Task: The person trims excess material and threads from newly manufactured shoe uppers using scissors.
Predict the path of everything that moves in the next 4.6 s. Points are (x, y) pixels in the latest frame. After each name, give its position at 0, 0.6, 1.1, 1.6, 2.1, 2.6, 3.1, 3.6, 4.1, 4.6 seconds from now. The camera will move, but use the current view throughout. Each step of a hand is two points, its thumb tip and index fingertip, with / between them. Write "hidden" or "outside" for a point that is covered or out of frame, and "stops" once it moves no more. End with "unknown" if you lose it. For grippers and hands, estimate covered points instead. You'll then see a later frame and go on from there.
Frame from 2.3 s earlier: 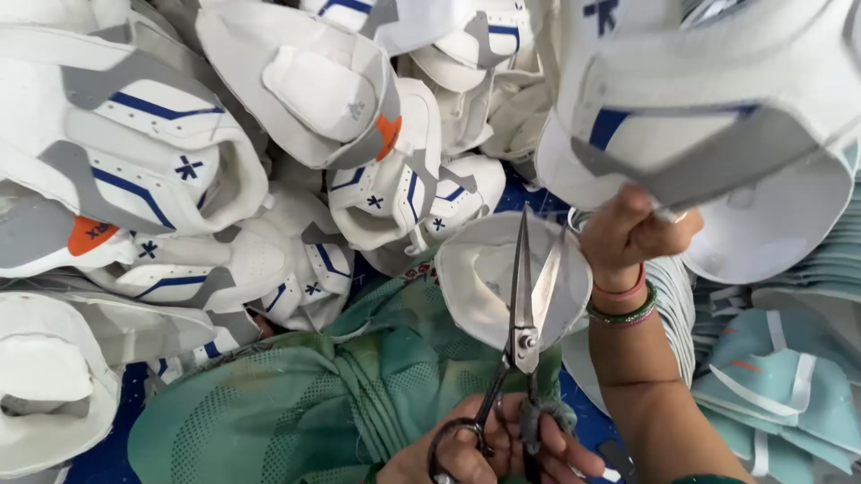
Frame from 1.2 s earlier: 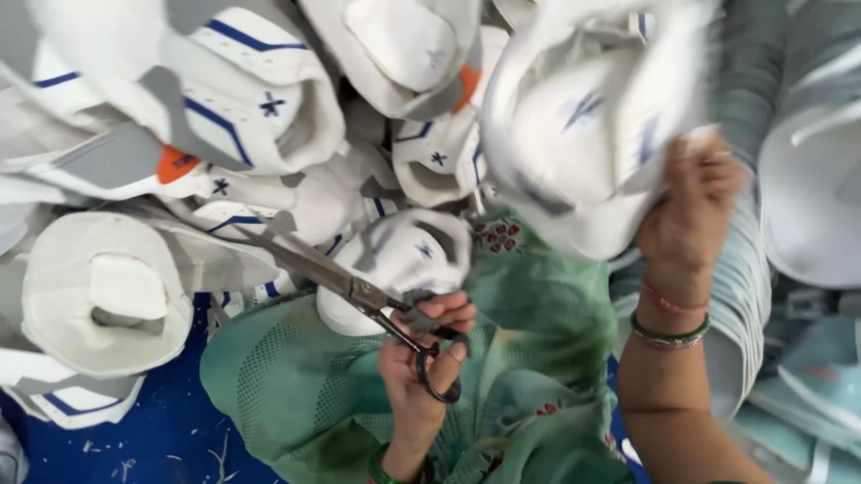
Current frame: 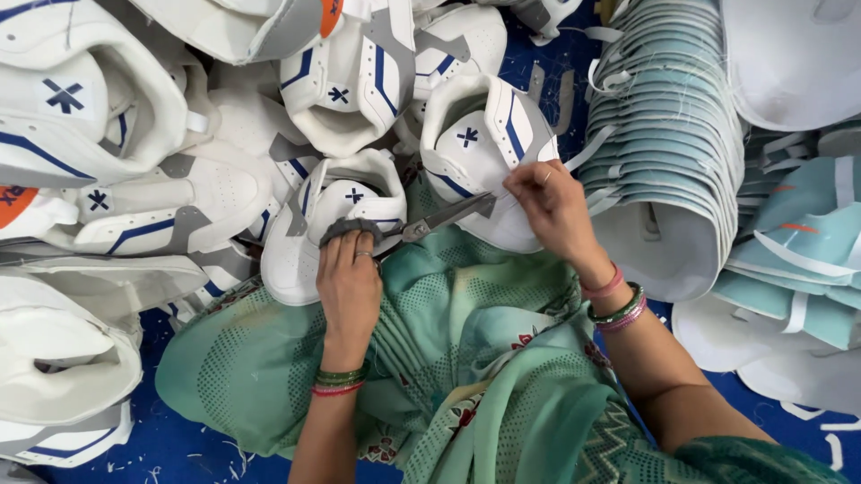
large metal scissors: (414, 231) (416, 222) (427, 230) (412, 220) (370, 241) (403, 246) (432, 161) (409, 208) (420, 226) (442, 241)
white shoe upper with grey, blue and orange trim: (490, 161) (489, 160) (491, 165) (492, 162) (492, 162) (488, 145) (515, 150) stops
left hand: (369, 263)/(367, 234) (366, 263)/(365, 235) (380, 263)/(378, 234) (380, 259)/(374, 236) (369, 281)/(355, 266) (438, 269)/(405, 255) (452, 200)/(441, 192) (436, 245)/(415, 218) (379, 259)/(374, 235) (406, 285)/(397, 252)
right hand: (514, 189)/(514, 185) (538, 191)/(520, 176) (524, 173)/(522, 167) (591, 136)/(607, 124) (615, 108)/(610, 107) (508, 176)/(513, 131) (623, 131)/(638, 107) (492, 191)/(490, 184) (503, 158)/(506, 165) (509, 154)/(513, 161)

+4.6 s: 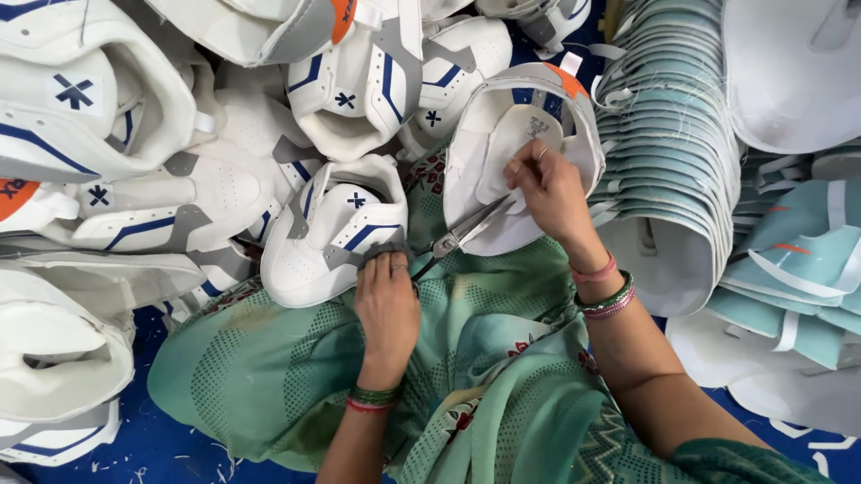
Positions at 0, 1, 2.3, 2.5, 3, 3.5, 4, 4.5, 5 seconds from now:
large metal scissors: (445, 245) (418, 182) (332, 293) (350, 290) (344, 287) (331, 281) (308, 294) (322, 290) (331, 278)
white shoe upper with grey, blue and orange trim: (522, 159) (523, 164) (481, 140) (483, 135) (488, 121) (455, 128) (469, 107) (466, 116) (442, 125)
left hand: (408, 287)/(401, 254) (470, 214)/(437, 194) (287, 339)/(277, 314) (302, 344)/(289, 319) (308, 346)/(288, 323) (301, 341)/(288, 318) (300, 337)/(278, 318) (263, 342)/(255, 317) (291, 331)/(274, 305)
right hand: (516, 162)/(519, 170) (593, 203)/(586, 212) (604, 190)/(530, 134) (602, 192)/(528, 137) (602, 205)/(541, 141) (579, 132)/(528, 83) (593, 107)/(509, 102) (571, 105)/(490, 95) (570, 130)/(485, 108)

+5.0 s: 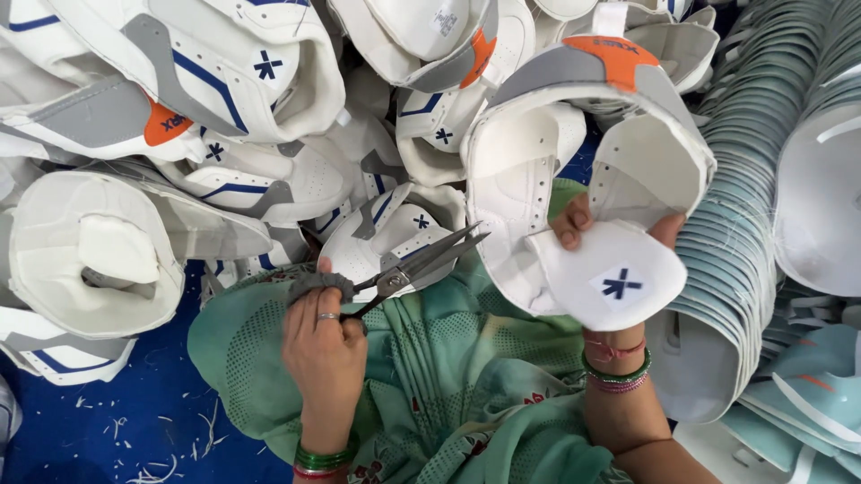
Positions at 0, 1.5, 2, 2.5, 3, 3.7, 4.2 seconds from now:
large metal scissors: (391, 281) (465, 325) (460, 326) (413, 290) (347, 258) outside (344, 287)
white shoe upper with grey, blue and orange trim: (587, 175) (478, 215) (488, 200) (525, 192) (451, 222) (91, 435) (91, 435)
white shoe upper with grey, blue and orange trim: (393, 238) (393, 238) (393, 238) (393, 238) (393, 238) (389, 262) (477, 288)
left hand: (340, 320)/(336, 291) (417, 366)/(419, 324) (412, 367)/(412, 326) (369, 318)/(364, 285) (420, 310)/(377, 280) outside (386, 357)/(393, 303)
right hand: (661, 209)/(584, 172) (602, 250)/(537, 231) (633, 252)/(533, 217) (586, 207)/(555, 187) (510, 253)/(501, 225) (415, 241)/(416, 219) (568, 232)/(583, 242)

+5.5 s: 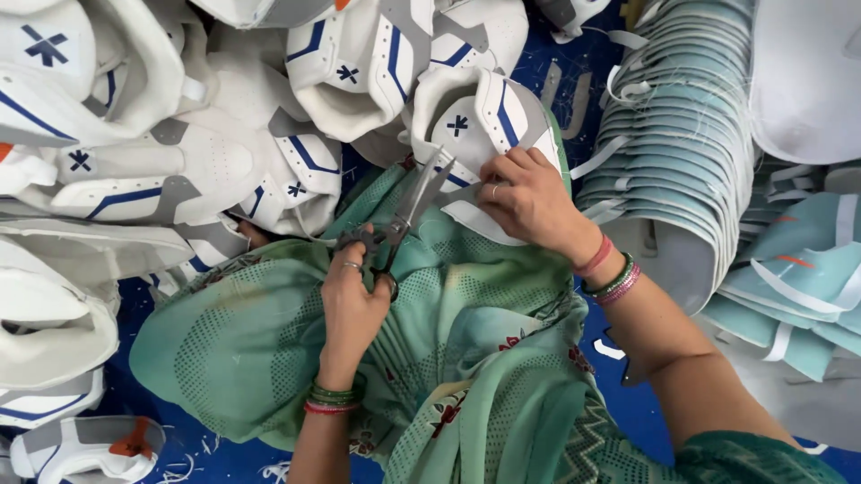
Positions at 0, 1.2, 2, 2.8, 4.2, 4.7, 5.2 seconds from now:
large metal scissors: (397, 229) (422, 226) (362, 250) (414, 182) (401, 212) (418, 142) (330, 211)
white shoe upper with grey, blue and orange trim: (484, 151) (470, 157) (464, 156) (502, 155) (503, 156) (535, 164) (444, 161)
left hand: (378, 275)/(364, 235) (377, 261)/(374, 228) (391, 270)/(367, 264) (442, 215)/(421, 206) (373, 245)/(362, 215) (466, 176)/(447, 162) (388, 238)/(361, 228)
right hand: (486, 213)/(479, 198) (514, 152)/(516, 153) (461, 190)/(465, 146) (481, 201)/(480, 165) (504, 162)/(500, 165) (606, 228)/(605, 210) (562, 193)/(507, 152)

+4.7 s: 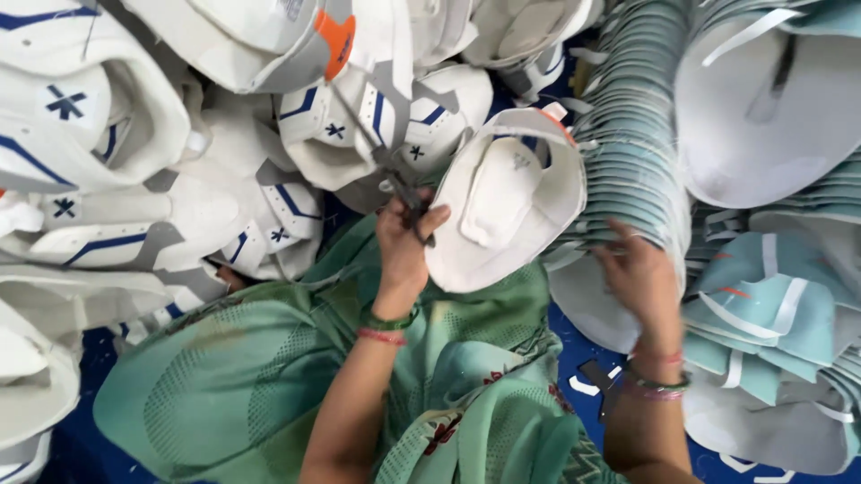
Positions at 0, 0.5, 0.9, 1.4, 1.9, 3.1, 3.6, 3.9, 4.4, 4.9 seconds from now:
large metal scissors: (398, 181) (317, 246) (340, 276) (355, 267) (294, 279) (177, 284) (118, 432) (215, 377) (317, 319) (373, 244)
white shoe upper with grey, blue and orange trim: (506, 199) (433, 193) (432, 144) (444, 134) (452, 144) (372, 255) (281, 337) hidden hidden hidden
white shoe upper with grey, blue and orange trim: (249, 38) (249, 38) (249, 38) (249, 38) (249, 38) (249, 38) (249, 38) (249, 38) (336, 21) (531, 288)
left hand: (444, 212)/(425, 199) (373, 270)/(347, 261) (278, 308)/(272, 282) (303, 310)/(293, 286) (304, 309)/(285, 284) (308, 294)/(275, 287) (219, 397)/(176, 399) unknown
right hand: (572, 256)/(570, 240) (531, 224)/(480, 189) (507, 216)/(505, 128) (477, 238)/(524, 128) (550, 176)/(494, 134) (471, 218)/(445, 200) (419, 271)/(395, 250) (368, 218)/(357, 196) (391, 115)/(382, 107) (625, 242)/(609, 233)

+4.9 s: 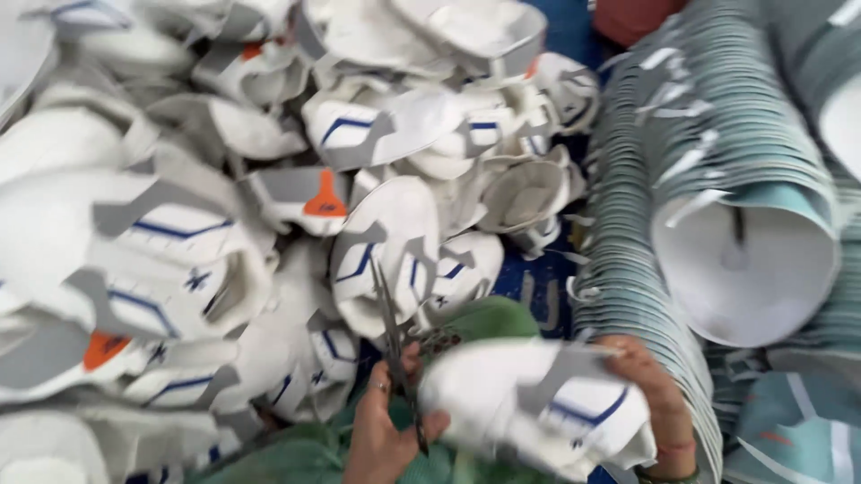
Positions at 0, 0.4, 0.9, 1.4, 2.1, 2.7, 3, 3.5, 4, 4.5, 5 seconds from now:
large metal scissors: (397, 360) (382, 367) (402, 373) (372, 398) (424, 397) (426, 369) (438, 374) (432, 372) (449, 363) (400, 378) (435, 368)
white shoe upper with grey, blue and orange trim: (538, 403) (500, 377) (462, 357) (506, 351) (503, 349) (502, 323) (494, 325) (497, 325) (489, 324) (492, 325) (557, 307)
left hand: (442, 405)/(412, 354) (399, 388)/(405, 375) (445, 408)/(455, 390) (404, 405)/(404, 398) (397, 431)/(392, 404) (381, 392)/(387, 366) (396, 390)/(400, 370) (388, 395)/(393, 368) (407, 381)/(411, 363) (404, 411)/(391, 393) (494, 404)/(456, 369)
right hand: (616, 357)/(602, 350) (617, 324)/(589, 316) (530, 340)/(524, 327) (531, 349)/(538, 323) (513, 377)/(507, 370) (510, 363)/(507, 348) (507, 355)/(511, 351) (538, 341)/(534, 328) (526, 341)/(529, 339) (527, 335)/(536, 307) (584, 330)/(573, 303)

